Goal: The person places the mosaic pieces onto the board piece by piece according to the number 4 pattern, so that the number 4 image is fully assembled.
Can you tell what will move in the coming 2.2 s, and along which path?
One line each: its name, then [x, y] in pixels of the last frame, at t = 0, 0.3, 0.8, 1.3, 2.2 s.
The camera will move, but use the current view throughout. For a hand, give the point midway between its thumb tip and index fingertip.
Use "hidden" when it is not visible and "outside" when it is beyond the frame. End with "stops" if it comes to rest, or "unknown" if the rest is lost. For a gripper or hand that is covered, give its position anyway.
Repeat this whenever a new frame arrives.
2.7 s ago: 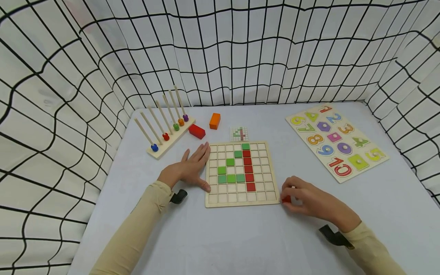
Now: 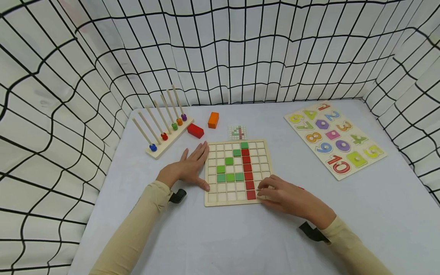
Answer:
red square mosaic tile: hidden hidden hidden [299, 191] [295, 180]
right hand: [252, 200] [263, 201] [280, 197] [289, 196] [288, 186]

